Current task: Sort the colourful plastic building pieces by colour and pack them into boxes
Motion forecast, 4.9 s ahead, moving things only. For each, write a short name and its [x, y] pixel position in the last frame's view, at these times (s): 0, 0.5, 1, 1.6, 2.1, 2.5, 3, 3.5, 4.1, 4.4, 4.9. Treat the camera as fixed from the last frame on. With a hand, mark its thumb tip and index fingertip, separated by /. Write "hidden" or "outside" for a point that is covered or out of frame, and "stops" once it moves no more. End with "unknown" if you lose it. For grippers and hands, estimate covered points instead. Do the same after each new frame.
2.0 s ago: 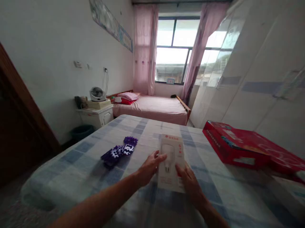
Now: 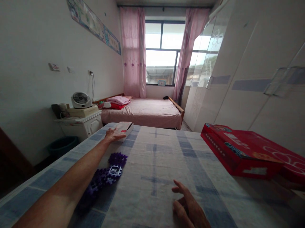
white phone box base: hidden hidden outside outside outside outside [187, 199] [150, 171] [78, 158] [89, 154] [106, 150]
white phone box lid: hidden hidden outside outside outside outside [192, 195] [200, 160] [191, 175] [192, 178] [190, 185]
bunch of teal building pieces: hidden hidden hidden hidden hidden hidden hidden [149, 177] [71, 167] [83, 165] [110, 177]
left hand: [126, 136]/[120, 130] [129, 133]/[121, 127] [183, 196]/[178, 176] [185, 212]/[189, 205] [183, 210]/[187, 203] [185, 214]/[192, 207] [175, 184]/[198, 188] [134, 162]/[151, 159] [70, 149]/[79, 153] [86, 146]/[94, 151] [109, 149]/[111, 150]
right hand: [178, 199]/[174, 182] [177, 201]/[172, 183] [250, 213]/[248, 187] outside outside outside [203, 215]/[211, 188] [204, 177]/[196, 175] [200, 185]/[192, 190] [200, 188]/[195, 196] [200, 190]/[198, 213]

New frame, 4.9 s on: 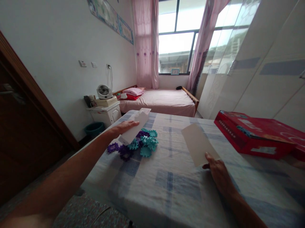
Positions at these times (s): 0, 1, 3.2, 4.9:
white phone box base: [133, 127] [168, 140] [154, 116] [154, 116]
left hand: [139, 124]/[139, 126] [159, 130]/[169, 133] [191, 173]/[198, 177] [191, 169]/[193, 169]
right hand: [206, 152]/[204, 167] [196, 158]/[189, 142] [163, 119]/[163, 119] unknown

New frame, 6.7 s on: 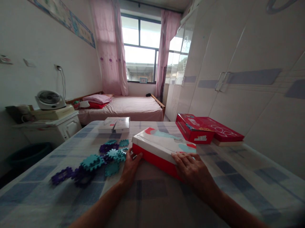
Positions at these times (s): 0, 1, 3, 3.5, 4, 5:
red box base with white interior: [161, 160] [165, 161] [141, 139] [129, 133] [107, 135] [89, 128]
white box lid with red and teal pattern: [165, 144] [247, 174] hidden hidden hidden hidden
bunch of orange building pieces: hidden [170, 162] [145, 148] [137, 137] [119, 150] [118, 161]
left hand: [142, 152]/[135, 146] [142, 151]/[137, 146] [118, 135]/[122, 131] [81, 157]/[75, 157] [110, 178]/[114, 162] [120, 196]/[126, 177]
right hand: [179, 163]/[172, 155] [289, 181]/[279, 184] [152, 132]/[149, 127] [134, 126]/[136, 117] [115, 137]/[118, 119] [109, 142]/[110, 119]

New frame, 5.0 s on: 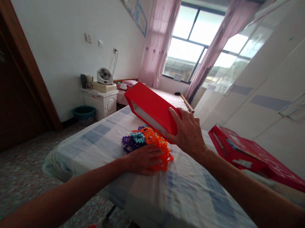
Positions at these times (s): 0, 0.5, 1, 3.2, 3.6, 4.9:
red box base with white interior: [153, 111] [203, 117] [195, 122] hidden [182, 122] [183, 124]
left hand: [156, 175]/[163, 163] [166, 180]/[172, 170] [190, 190]/[187, 183] [180, 177]/[179, 173] [180, 175]/[180, 172] [182, 172]/[181, 173]
right hand: [166, 129]/[172, 108] [214, 125]/[218, 119] [208, 128]/[205, 124] unknown

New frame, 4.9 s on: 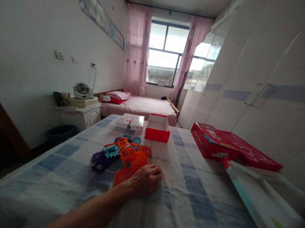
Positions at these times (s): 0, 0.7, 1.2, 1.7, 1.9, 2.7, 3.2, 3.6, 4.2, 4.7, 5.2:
red box base with white interior: [158, 127] [157, 126] [157, 126] [177, 112] [186, 108] [155, 124] [159, 125] stops
white box lid with red and teal pattern: hidden [166, 133] [123, 118] [141, 121] [157, 126] [156, 140] stops
red shoebox with hinged lid: [213, 141] [213, 141] [213, 141] [213, 141] [213, 141] [213, 141] [213, 141] [213, 141] [212, 141] [214, 141] [219, 146]
left hand: [159, 180]/[159, 182] [152, 159]/[152, 142] [114, 125]/[114, 120] [132, 123]/[134, 120] [148, 125]/[149, 125] [163, 176]/[162, 173] [171, 188]/[169, 185] [168, 189]/[173, 186] [167, 184]/[173, 187] stops

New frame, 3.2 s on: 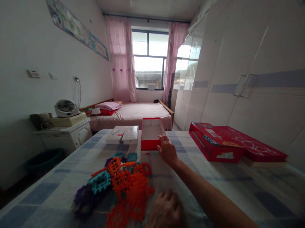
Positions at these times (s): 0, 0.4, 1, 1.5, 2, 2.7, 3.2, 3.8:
red shoebox with hinged lid: [214, 142] [214, 142] [213, 142] [216, 142] [223, 148] [244, 165] [176, 165] [145, 151]
bunch of lime green building pieces: hidden hidden hidden hidden hidden [221, 174] [180, 166] [144, 157]
left hand: [180, 213]/[178, 209] [177, 216]/[183, 211] [174, 212]/[182, 213] [174, 209]/[181, 210] [175, 209]/[183, 210] [197, 214]/[191, 194] [182, 202]/[187, 194] [160, 181]/[165, 170]
right hand: [158, 146]/[158, 137] [185, 158]/[182, 150] [222, 147]/[221, 143] [223, 139]/[219, 136] unknown

